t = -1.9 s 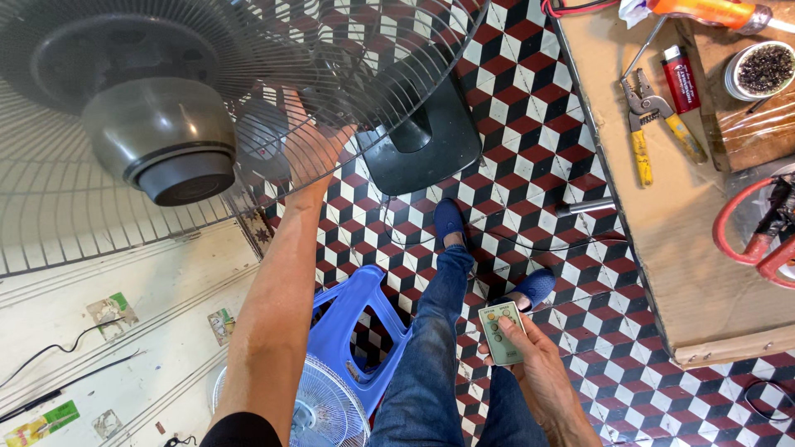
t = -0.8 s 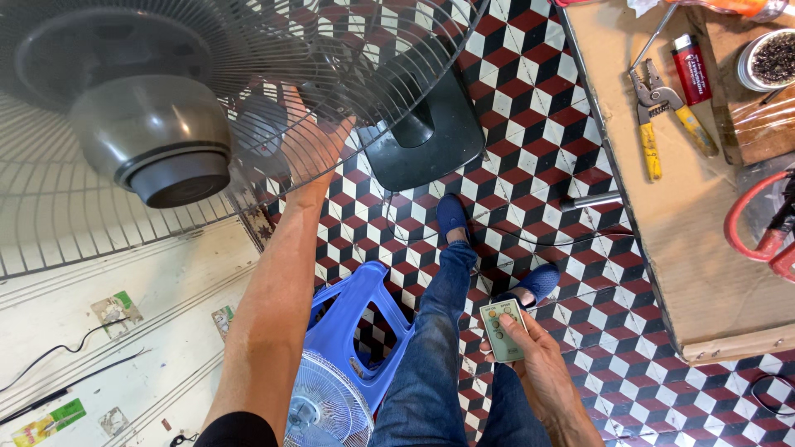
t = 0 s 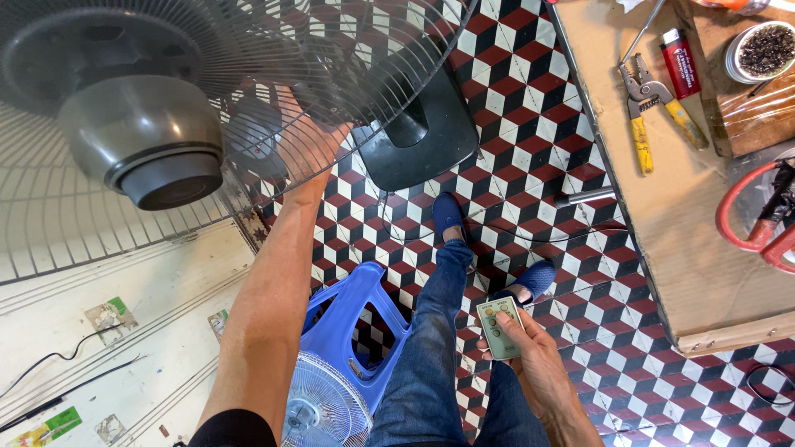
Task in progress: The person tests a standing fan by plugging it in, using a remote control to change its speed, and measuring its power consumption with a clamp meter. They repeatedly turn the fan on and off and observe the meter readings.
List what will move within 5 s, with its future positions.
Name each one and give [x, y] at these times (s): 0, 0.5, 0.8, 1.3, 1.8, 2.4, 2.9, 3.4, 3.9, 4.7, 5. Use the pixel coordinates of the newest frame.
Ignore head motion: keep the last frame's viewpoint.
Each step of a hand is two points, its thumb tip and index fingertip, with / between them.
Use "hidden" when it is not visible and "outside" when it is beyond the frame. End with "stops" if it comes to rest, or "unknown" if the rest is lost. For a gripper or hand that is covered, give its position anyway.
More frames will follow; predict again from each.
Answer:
folded green banknote: [501, 328] [500, 327] [500, 327] [502, 325] [511, 329] [518, 322] [520, 320] [517, 322] [517, 322] [515, 324] [510, 324]

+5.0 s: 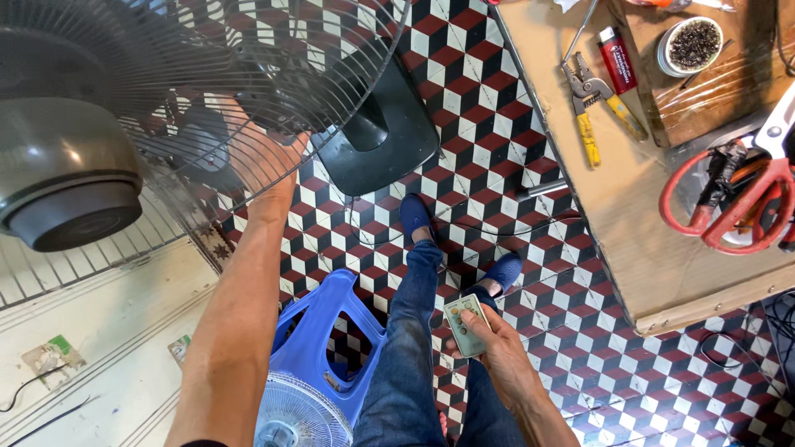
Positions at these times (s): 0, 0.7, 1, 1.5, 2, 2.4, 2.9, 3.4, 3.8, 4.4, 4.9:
folded green banknote: [468, 324] [466, 324] [468, 325] [470, 323] [470, 323] [481, 311] [641, 246] [634, 172] stops
left hand: [308, 132]/[238, 118] [309, 133]/[237, 116] [309, 132]/[237, 115] [306, 133]/[235, 118] [301, 135]/[229, 120] [302, 135]/[229, 119] [305, 128]/[232, 110] [359, 217]/[325, 174] [647, 334]/[630, 319] outside outside
right hand: [467, 314]/[452, 313] [464, 313]/[450, 310] [464, 314]/[451, 312] [470, 311]/[455, 308] [476, 311]/[460, 307] [488, 300]/[473, 293] [660, 240]/[650, 231] [600, 354]/[589, 344] [675, 446]/[662, 425] outside outside

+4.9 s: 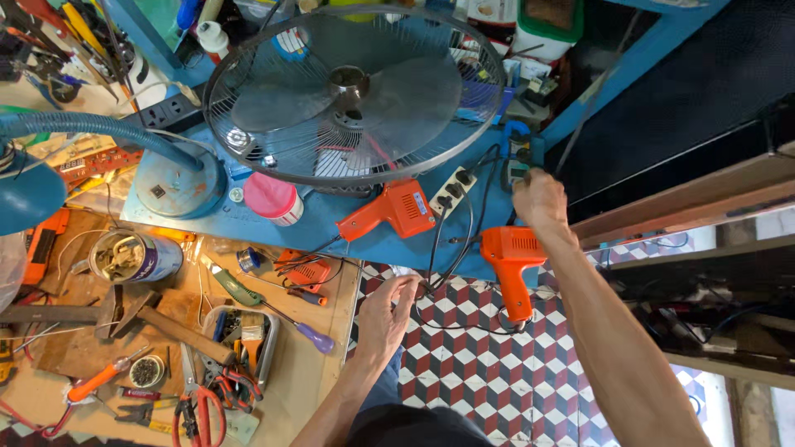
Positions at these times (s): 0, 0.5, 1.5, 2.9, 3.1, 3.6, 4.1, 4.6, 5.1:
blue and grey clamp meter: [517, 156] [513, 141] [524, 167] [592, 280] [564, 302] [513, 358] [404, 379] [396, 361] [334, 397]
orange soldering gun: [511, 262] [511, 262] [511, 262] [499, 274] [484, 281] outside [249, 368] [257, 363] outside
left hand: [414, 284]/[413, 276] [430, 268]/[425, 256] [412, 281]/[406, 267] [513, 314]/[497, 312] [503, 315]/[493, 323] outside [284, 376]/[284, 377] [274, 377]/[261, 384] [289, 377]/[340, 351]
right hand: [514, 177]/[521, 176] [501, 173]/[518, 162] [507, 199]/[526, 200] [602, 326]/[573, 288] [575, 355]/[549, 308] [520, 439]/[489, 357] [412, 444]/[413, 378] [386, 416]/[410, 349] outside/[341, 385]

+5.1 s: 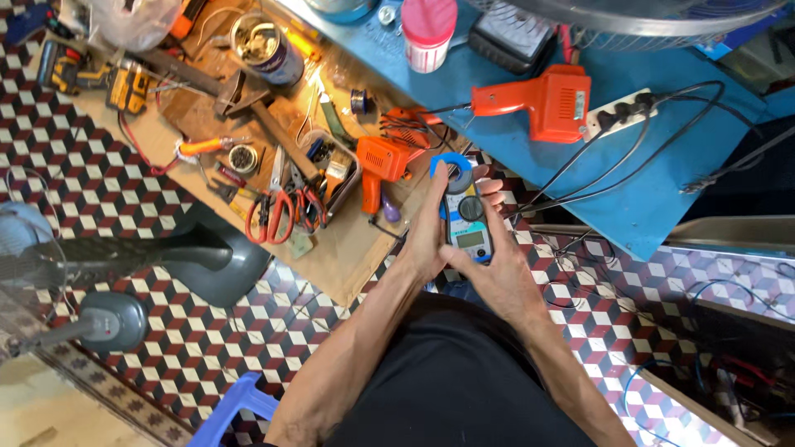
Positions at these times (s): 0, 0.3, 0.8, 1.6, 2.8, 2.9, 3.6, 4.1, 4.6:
blue and grey clamp meter: [462, 209] [444, 226] [441, 244] [452, 224] [463, 205] [464, 205] [484, 202] [571, 209] [701, 201]
left hand: [438, 167]/[485, 171] [438, 167]/[471, 187] [457, 184]/[479, 228] [405, 191]/[464, 170] [424, 164]/[479, 162] [426, 164]/[478, 162] [451, 158]/[504, 166] [569, 155]/[594, 181] [672, 39]/[687, 17]
right hand: [450, 247]/[481, 197] [472, 237]/[469, 215] [468, 259]/[464, 246] [464, 229]/[479, 233] [511, 223]/[481, 215] [511, 221]/[481, 215] [523, 215]/[491, 213] [559, 214]/[545, 208] [700, 200]/[671, 192]

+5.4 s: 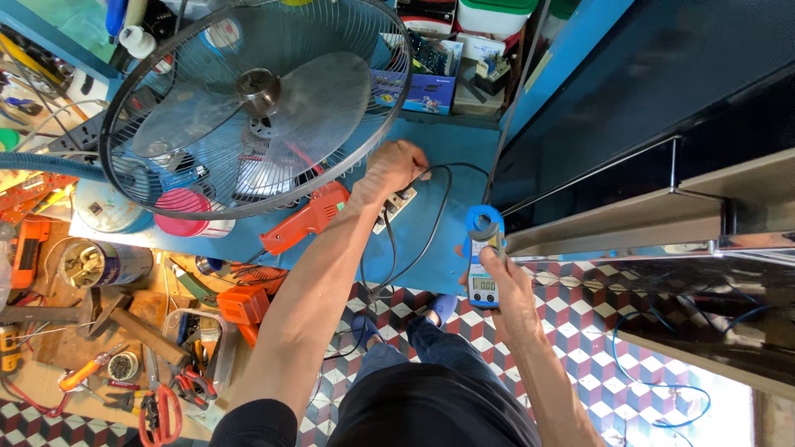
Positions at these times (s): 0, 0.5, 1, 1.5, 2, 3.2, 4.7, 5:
blue and grey clamp meter: [484, 257] [466, 271] [457, 260] [459, 260] [445, 252] [435, 263] [391, 348] [391, 348]
white power strip with black cords: [395, 206] [401, 229] [419, 241] [426, 248] [425, 251] [419, 249] [342, 314] [342, 314]
left hand: [430, 172]/[426, 166] [432, 196]/[431, 190] [445, 207]/[447, 204] [459, 212]/[457, 207] [458, 214]/[457, 207] [426, 222]/[428, 204] [321, 330]/[306, 304] [361, 373]/[366, 350]
right hand: [489, 254]/[469, 251] [454, 259]/[450, 257] [456, 260]/[461, 244] [458, 258]/[467, 249] [452, 261]/[476, 246] [463, 266]/[471, 260] [483, 345]/[501, 325] [470, 361]/[487, 339]

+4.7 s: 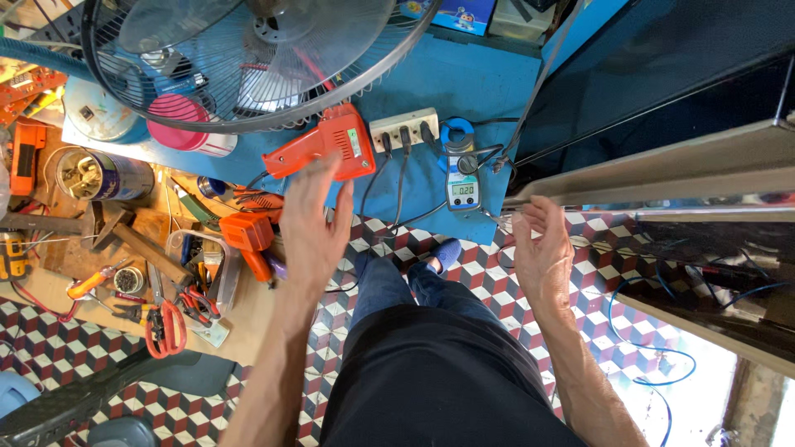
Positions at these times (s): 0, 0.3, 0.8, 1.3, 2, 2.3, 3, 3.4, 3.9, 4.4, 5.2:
left hand: [354, 190]/[340, 158] [392, 241]/[394, 223] [378, 290]/[376, 282] [261, 419]/[273, 404] outside outside [141, 427]/outside [131, 432]/outside [170, 407]/[156, 422] [194, 389]/[186, 400] [210, 397]/[209, 399]
right hand: [515, 216]/[533, 198] [502, 230]/[520, 209] [421, 284]/[426, 260] [311, 391]/[305, 372] outside outside outside outside outside outside outside

